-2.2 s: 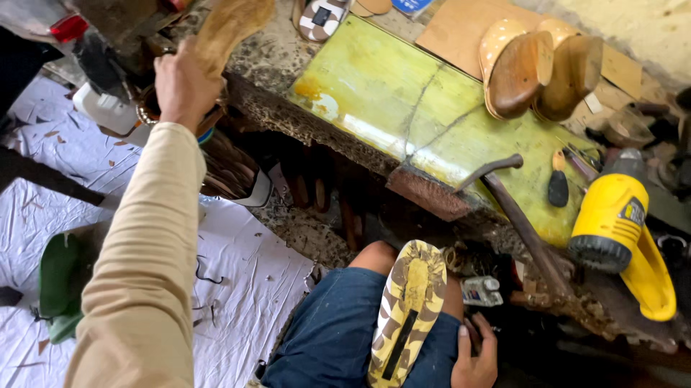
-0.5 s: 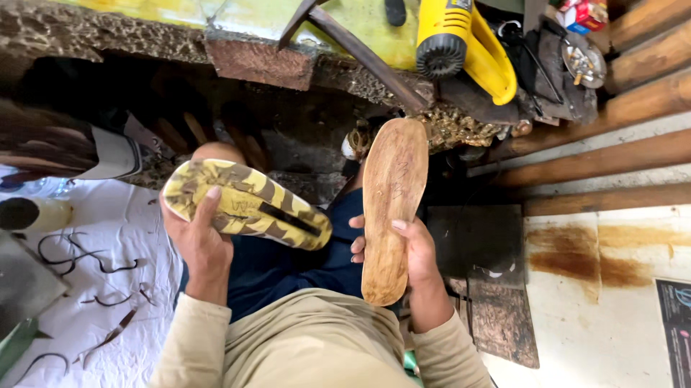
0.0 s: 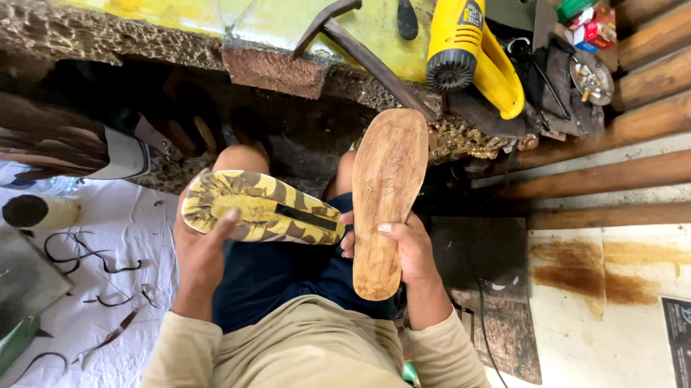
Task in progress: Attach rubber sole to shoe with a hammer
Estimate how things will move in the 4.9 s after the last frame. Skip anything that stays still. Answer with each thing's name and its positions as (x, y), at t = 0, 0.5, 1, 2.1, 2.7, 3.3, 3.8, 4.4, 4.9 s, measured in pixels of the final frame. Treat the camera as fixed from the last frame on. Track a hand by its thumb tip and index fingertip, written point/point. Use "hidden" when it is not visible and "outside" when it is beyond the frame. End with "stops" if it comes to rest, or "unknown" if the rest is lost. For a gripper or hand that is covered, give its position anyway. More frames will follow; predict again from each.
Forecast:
tan rubber sole: (384, 203) (358, 232) (357, 221) (352, 243) (344, 234) (330, 227) (357, 230) (385, 202) (374, 215)
left hand: (234, 210)/(198, 173) (346, 223)/(335, 180) (374, 234)/(356, 178) (340, 222)/(335, 181) (324, 233)/(317, 179) (316, 218)/(311, 188) (345, 241)/(334, 171) (369, 244)/(368, 243) (381, 262)/(385, 250)
right hand: (380, 228)/(363, 206) (356, 281)/(345, 243) (334, 239)/(381, 190) (348, 290)/(378, 245) (354, 283)/(375, 240) (338, 269)/(374, 223) (358, 279)/(386, 239) (370, 261)/(390, 235) (395, 284)/(417, 216)

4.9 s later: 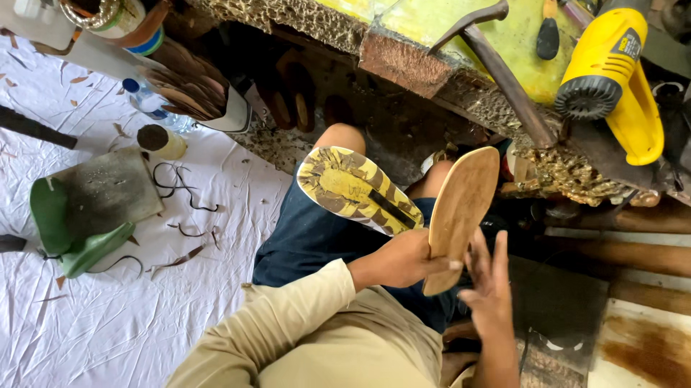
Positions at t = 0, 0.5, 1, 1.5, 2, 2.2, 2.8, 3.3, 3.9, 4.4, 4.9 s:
tan rubber sole: (461, 219) (502, 258) (462, 277) (502, 223) (453, 221) (449, 224) (447, 232) (443, 234) (439, 231) (429, 216) (424, 194)
patterned shoe on wooden last: (360, 194) (360, 194) (381, 171) (446, 200) (422, 217) (415, 224) (412, 230) (410, 224) (423, 206) (414, 195) (403, 209)
left hand: (458, 265)/(462, 256) (280, 191)/(280, 168) (332, 132)/(356, 119) (437, 144)/(458, 128) (409, 155)/(447, 161) (405, 170)/(410, 157) (401, 202)/(398, 173) (401, 181)/(418, 175) (430, 189)/(437, 166) (414, 172)/(420, 156) (403, 134)/(410, 129)
right hand: (464, 292)/(501, 234) (494, 262)/(485, 247) (456, 284)/(472, 260) (470, 249)/(515, 205) (432, 248)/(491, 214) (430, 252)/(489, 216) (430, 257)/(490, 225) (426, 260)/(486, 226) (417, 261)/(474, 225) (412, 248)/(464, 212) (416, 223)/(448, 174)

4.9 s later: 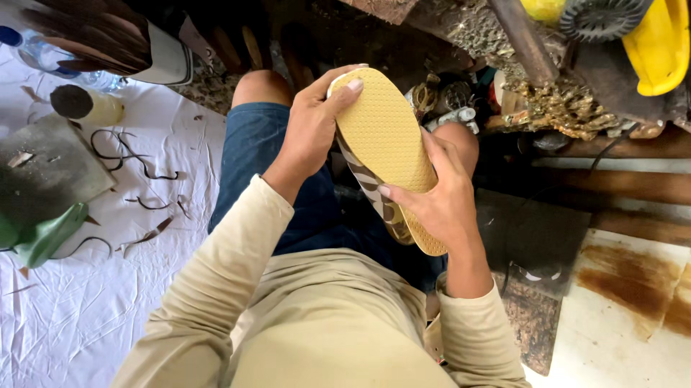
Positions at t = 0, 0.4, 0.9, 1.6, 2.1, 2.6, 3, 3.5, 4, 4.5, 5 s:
tan rubber sole: (391, 156) (383, 164) (382, 179) (368, 179) (360, 174) (331, 183) (315, 200) (319, 209) (347, 171) (403, 170) (382, 185)
patterned shoe on wooden last: (369, 175) (364, 182) (367, 194) (371, 172) (360, 174) (341, 166) (323, 175) (343, 190) (344, 133) (377, 148) (342, 156)
left hand: (359, 83)/(370, 73) (358, 95)/(367, 81) (356, 107)/(363, 91) (324, 123)/(327, 91) (317, 122)/(318, 93) (279, 139)/(274, 112) (232, 154)/(211, 94) (393, 198)/(367, 182) (415, 77)/(397, 120) (351, 92)/(360, 89) (301, 132)/(287, 90)
right hand: (385, 191)/(420, 128) (375, 200)/(423, 142) (377, 215)/(420, 155) (366, 229)/(418, 187) (369, 224)/(412, 186) (359, 234)/(393, 186) (369, 252)/(394, 212) (380, 253)/(391, 242) (423, 108)/(431, 98) (400, 156)/(440, 108) (348, 194)/(388, 152)

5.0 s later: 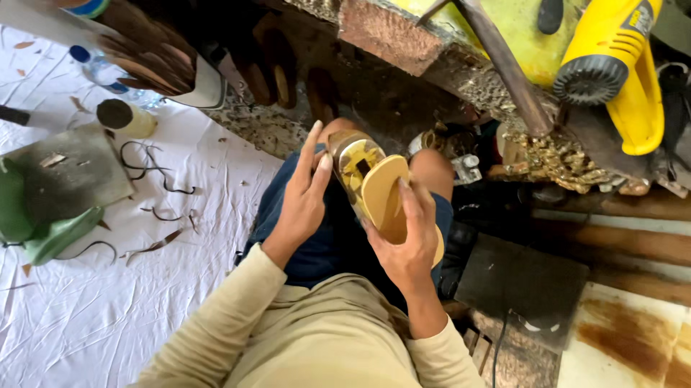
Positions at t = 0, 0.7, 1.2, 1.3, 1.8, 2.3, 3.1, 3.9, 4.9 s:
tan rubber sole: (397, 210) (381, 197) (353, 179) (355, 180) (361, 185) (362, 186) (363, 197) (353, 190) (381, 174)
patterned shoe on wooden last: (364, 181) (344, 168) (322, 163) (323, 162) (330, 166) (332, 164) (356, 172) (339, 171) (403, 133)
left hand: (331, 156)/(323, 121) (332, 192)/(364, 136) (320, 190)/(343, 141) (325, 195)/(354, 137) (332, 200)/(360, 140) (324, 199)/(352, 144) (324, 199)/(348, 145) (327, 196)/(319, 140) (404, 151)/(404, 91)
right hand: (365, 216)/(405, 181) (352, 215)/(382, 176) (333, 205)/(345, 170) (333, 203)/(345, 169) (335, 204)/(346, 170) (332, 204)/(342, 173) (344, 218)/(377, 180) (342, 222)/(382, 170) (414, 153)/(436, 128)

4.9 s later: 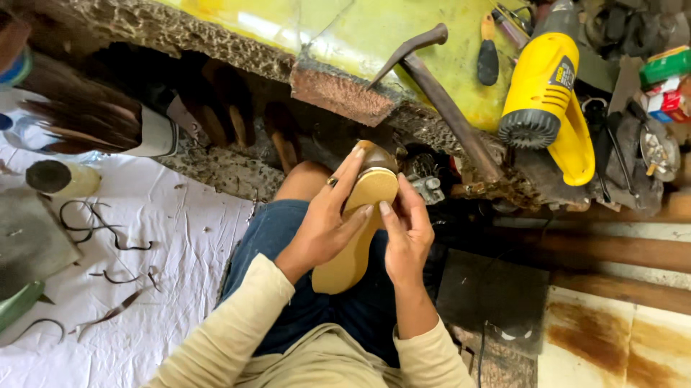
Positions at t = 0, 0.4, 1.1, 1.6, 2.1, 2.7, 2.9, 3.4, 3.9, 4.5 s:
tan rubber sole: (352, 232) (349, 228) (350, 227) (366, 264) (358, 279) (293, 242) (346, 253) (355, 249) (355, 242) (366, 230)
patterned shoe on wooden last: (369, 189) (359, 189) (357, 191) (376, 226) (369, 239) (301, 210) (340, 222) (348, 224) (342, 216) (355, 205)
left hand: (372, 208)/(365, 153) (356, 203)/(353, 160) (355, 188)/(351, 160) (373, 256)/(376, 237) (363, 267)/(361, 254) (230, 206)/(220, 189) (269, 252)/(251, 241) (319, 246)/(320, 227) (324, 231)/(321, 221) (332, 213)/(334, 196)
right hand: (382, 205)/(400, 178) (372, 196)/(388, 169) (370, 172)/(373, 162) (401, 253)/(397, 238) (392, 266)/(414, 229) (329, 274)/(346, 238) (384, 267)/(394, 223) (345, 244)/(358, 222) (333, 233)/(340, 217) (332, 231)/(351, 208)

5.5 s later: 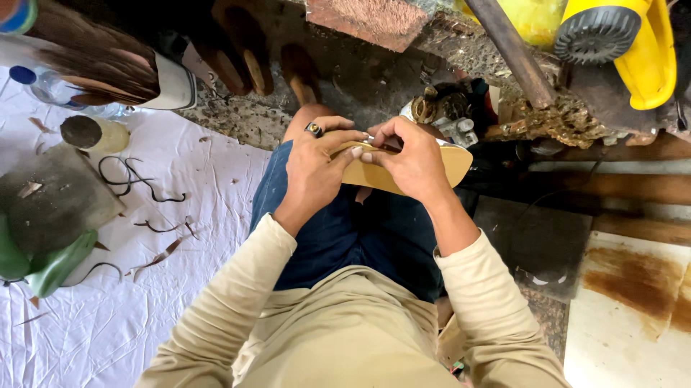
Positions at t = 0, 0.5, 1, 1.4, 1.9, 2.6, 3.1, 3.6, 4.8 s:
tan rubber sole: (391, 170) (390, 168) (389, 174) (380, 170) (381, 177) (381, 176) (378, 178) (382, 182) (328, 188)
patterned shoe on wooden last: (378, 142) (376, 141) (383, 141) (381, 141) (384, 146) (383, 145) (382, 147) (386, 152) (332, 162)
left hand: (357, 148)/(364, 136) (358, 146)/(361, 135) (349, 148)/(354, 130) (349, 151)/(351, 133) (339, 157)/(343, 140) (343, 154)/(344, 139) (335, 159)/(335, 141) (330, 163)/(328, 145) (270, 176)/(257, 153)
right hand: (361, 158)/(376, 145) (368, 147)/(370, 137) (391, 148)/(386, 134) (391, 158)/(389, 139) (428, 167)/(430, 139) (424, 158)/(428, 149) (448, 172)/(453, 147) (455, 171)/(454, 158) (379, 202)/(386, 167)

